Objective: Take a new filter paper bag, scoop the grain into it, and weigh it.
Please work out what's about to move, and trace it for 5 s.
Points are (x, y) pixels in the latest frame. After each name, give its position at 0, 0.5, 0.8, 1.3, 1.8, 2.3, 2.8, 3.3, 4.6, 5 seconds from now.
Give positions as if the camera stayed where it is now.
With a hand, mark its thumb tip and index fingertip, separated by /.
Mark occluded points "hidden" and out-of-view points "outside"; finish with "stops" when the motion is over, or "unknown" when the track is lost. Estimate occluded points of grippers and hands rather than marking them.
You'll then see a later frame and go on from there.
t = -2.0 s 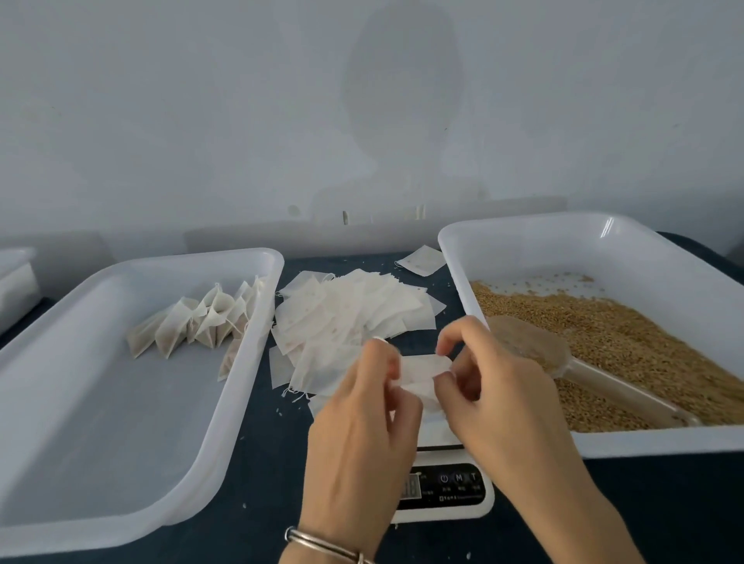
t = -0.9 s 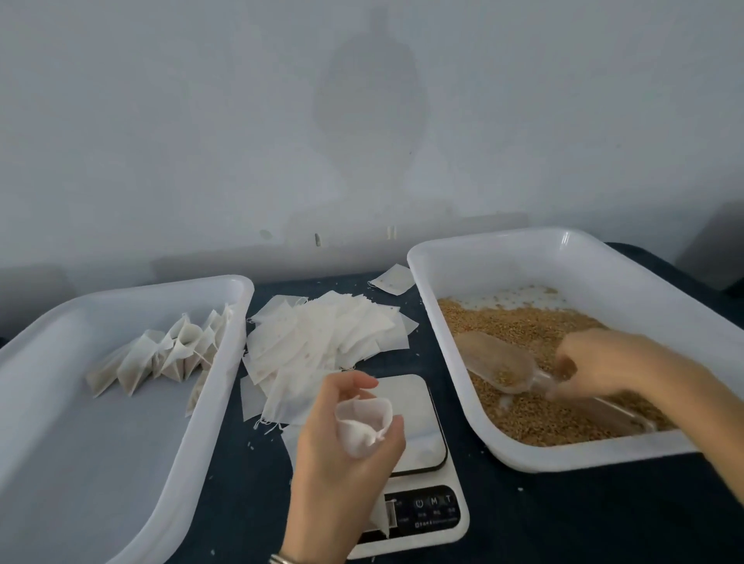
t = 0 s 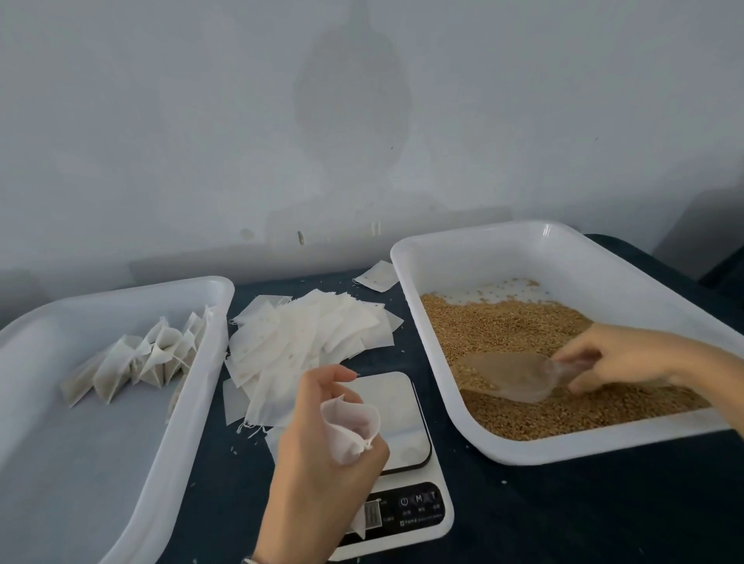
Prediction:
clear plastic scoop: (544, 374) (537, 368) (518, 358) (494, 333) (447, 345) (453, 342) (440, 342) (438, 344) (451, 323) (500, 313)
white filter paper bag: (349, 435) (355, 437) (349, 441) (353, 402) (350, 402) (380, 406) (380, 409) (383, 412) (379, 403) (376, 407)
left hand: (373, 440)/(364, 386) (379, 445)/(368, 387) (377, 448)/(363, 389) (373, 412)/(366, 354) (371, 413)/(358, 348) (395, 415)/(386, 351) (397, 415)/(387, 355) (399, 415)/(389, 356) (386, 401)/(391, 350) (385, 392)/(392, 368)
right hand: (569, 397)/(544, 386) (547, 384)/(532, 376) (526, 380)/(511, 365) (535, 360)/(498, 333) (486, 359)/(451, 339) (487, 349)/(454, 337) (477, 341)/(444, 328) (476, 340)/(442, 320) (467, 354)/(458, 344) (516, 334)/(512, 323)

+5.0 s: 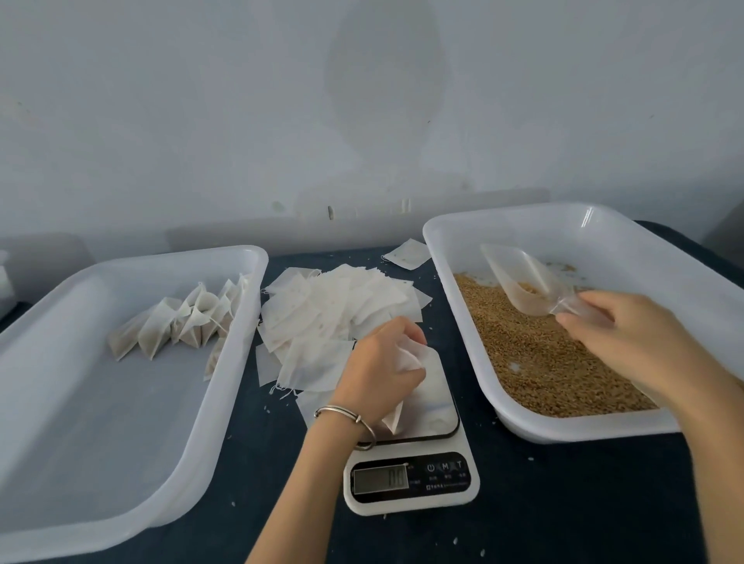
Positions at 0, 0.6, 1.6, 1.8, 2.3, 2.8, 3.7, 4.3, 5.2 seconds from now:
clear plastic scoop: (541, 291) (548, 294) (558, 298) (553, 296) (548, 298) (549, 302) (482, 307) (481, 311) (561, 294)
white filter paper bag: (406, 378) (402, 381) (402, 381) (402, 381) (402, 381) (402, 381) (391, 385) (391, 384) (401, 384)
flat empty filter paper bag: (313, 407) (313, 407) (342, 400) (312, 370) (282, 334) hidden hidden hidden hidden
left hand: (416, 363)/(425, 340) (252, 326)/(263, 317) (367, 398)/(358, 378) (306, 373)/(314, 363) (303, 353)/(296, 330) (308, 334)/(322, 314) (380, 353)/(380, 378) (382, 349)/(384, 374) (294, 327)/(309, 329)
right hand: (556, 314)/(551, 303) (555, 323)/(556, 307) (571, 329)/(567, 309) (570, 328)/(565, 310) (566, 332)/(556, 313) (565, 336)/(564, 308) (509, 305)/(472, 282) (513, 315)/(485, 291) (594, 319)/(584, 283)

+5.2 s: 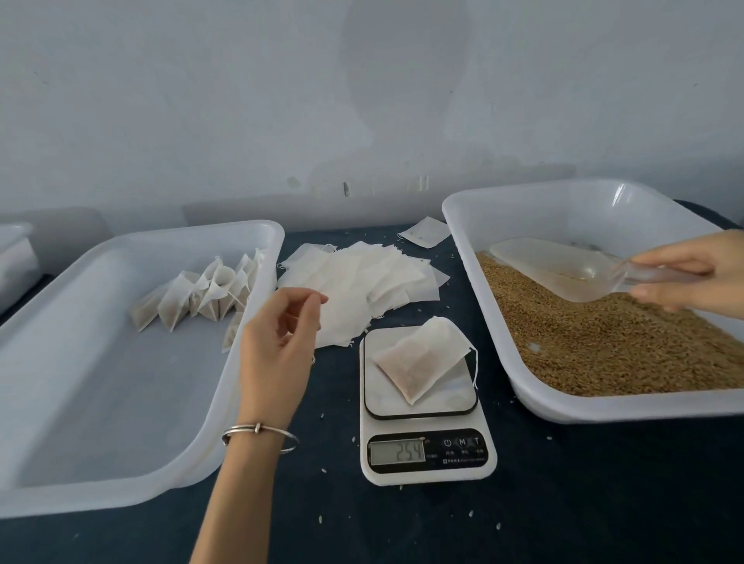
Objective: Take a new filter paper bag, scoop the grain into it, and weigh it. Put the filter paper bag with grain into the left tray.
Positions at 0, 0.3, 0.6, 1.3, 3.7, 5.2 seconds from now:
clear plastic scoop: (587, 273) (563, 292) (544, 314) hidden (542, 314) (542, 314)
white filter paper bag: (421, 359) (445, 349) (445, 342) (199, 299) (221, 320) (221, 320)
white filter paper bag: hidden hidden hidden (304, 317) (372, 359) (399, 362)
left hand: (313, 300)/(329, 302) (462, 350)/(440, 304) (436, 333)/(430, 324) (198, 304)/(200, 305) (370, 385)/(388, 381) (399, 403)/(396, 384)
right hand: (625, 298)/(615, 261) (577, 315)/(574, 293) (544, 314)/(537, 300) (304, 341)/(286, 343) (388, 364)/(386, 376) (426, 376)/(427, 350)

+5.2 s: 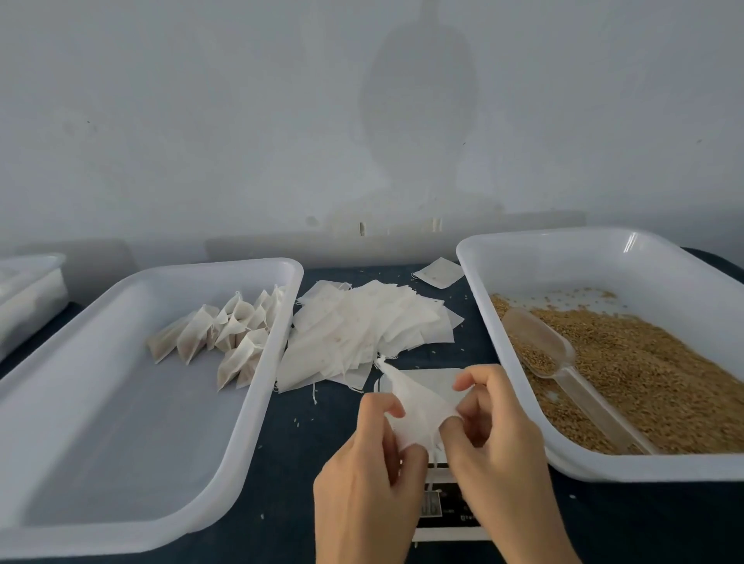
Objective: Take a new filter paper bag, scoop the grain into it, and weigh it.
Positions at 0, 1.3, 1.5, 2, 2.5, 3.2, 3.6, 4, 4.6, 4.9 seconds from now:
clear plastic scoop: (563, 369) (563, 369) (563, 369) (563, 369) (564, 368) (698, 387) (622, 405) (644, 372) (656, 380) (661, 383)
white filter paper bag: (418, 409) (380, 398) (393, 404) (440, 423) (408, 388) (413, 395) (412, 399) (415, 393) (411, 398) (413, 399)
left hand: (417, 452)/(417, 433) (401, 421)/(379, 416) (433, 428)/(411, 430) (461, 457)/(460, 384) (437, 398)/(420, 367) (436, 413)/(435, 364) (434, 414)/(430, 376) (436, 412)/(434, 377) stops
right hand: (444, 424)/(446, 398) (402, 485)/(399, 440) (416, 434)/(406, 443) (433, 419)/(455, 448) (558, 384)/(588, 394) outside/(717, 393) (667, 427)/(627, 410) (698, 403)/(659, 382) (695, 403)/(675, 390) (703, 410)/(684, 396)

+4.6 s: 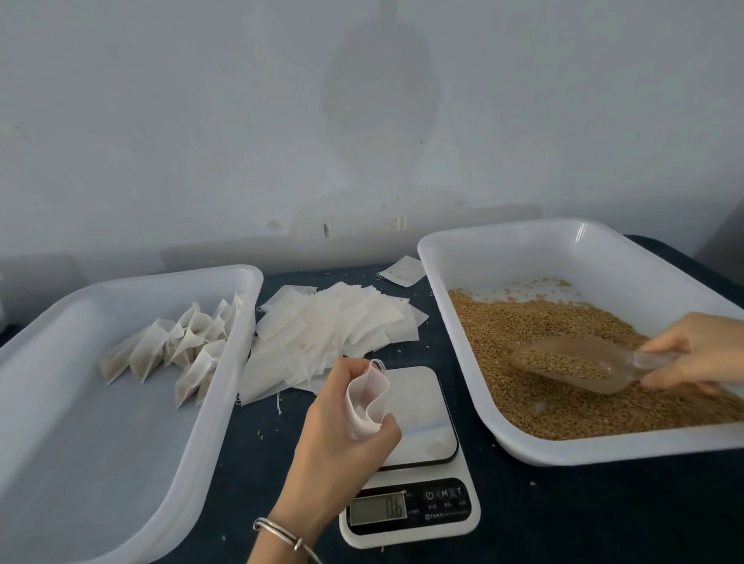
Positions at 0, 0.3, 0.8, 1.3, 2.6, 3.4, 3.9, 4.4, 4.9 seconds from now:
clear plastic scoop: (604, 364) (609, 367) (567, 342) (472, 354) (447, 343) (471, 355) (466, 318) (545, 318) (543, 308)
white filter paper bag: (367, 402) (370, 404) (380, 388) (383, 391) (394, 394) (404, 400) (371, 389) (421, 398) (400, 412)
left hand: (390, 419)/(386, 385) (395, 420)/(389, 384) (406, 407)/(398, 370) (404, 404)/(383, 378) (413, 406)/(394, 379) (423, 411)/(405, 383) (390, 386)/(379, 364) (451, 400)/(427, 339) (229, 410)/(253, 420)
right hand: (639, 384)/(622, 372) (646, 390)/(630, 378) (621, 373)/(574, 347) (520, 363)/(485, 345) (485, 320)/(460, 293) (524, 352)/(475, 330) (500, 330)/(489, 313) (557, 350)/(557, 339) (559, 343)/(565, 322)

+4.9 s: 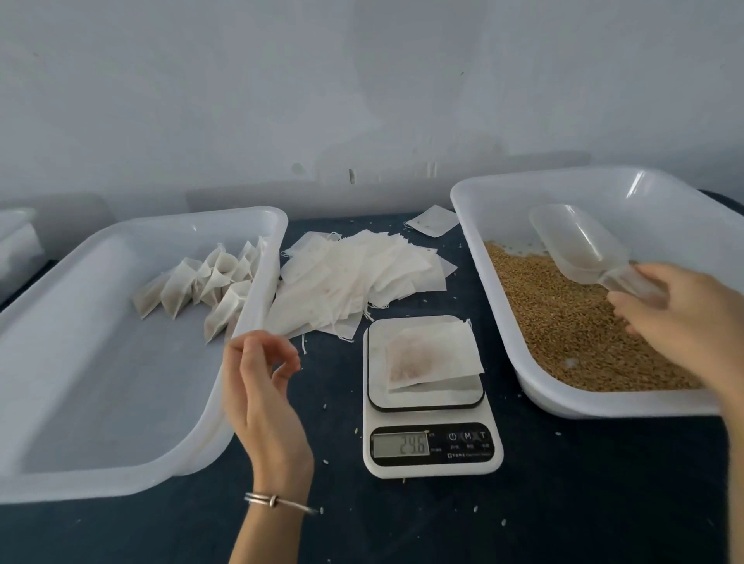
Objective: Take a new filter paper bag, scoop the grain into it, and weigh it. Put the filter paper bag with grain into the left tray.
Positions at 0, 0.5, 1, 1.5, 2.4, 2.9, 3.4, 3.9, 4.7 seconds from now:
clear plastic scoop: (593, 256) (594, 261) (579, 321) (617, 299) (575, 308) (555, 313) stops
white filter paper bag: (430, 355) (430, 355) (430, 355) (431, 356) (152, 295) (174, 321) stops
white filter paper bag: hidden hidden hidden hidden hidden hidden hidden (342, 273) (377, 287)
left hand: (259, 341)/(283, 351) (267, 341)/(291, 351) (366, 317)/(377, 321) (494, 321)/(478, 330) (155, 272)/(147, 262) (281, 250)/(284, 247) (324, 291)/(330, 289) (334, 275)/(314, 273) (343, 275)/(334, 301)
right hand: (605, 295)/(613, 274) (609, 301)/(619, 271) (618, 350)/(591, 339) (644, 335)/(626, 297) (538, 281)/(543, 255) (381, 331)/(365, 321) (388, 364)/(372, 352) (383, 382)/(364, 366) (425, 305)/(392, 300)

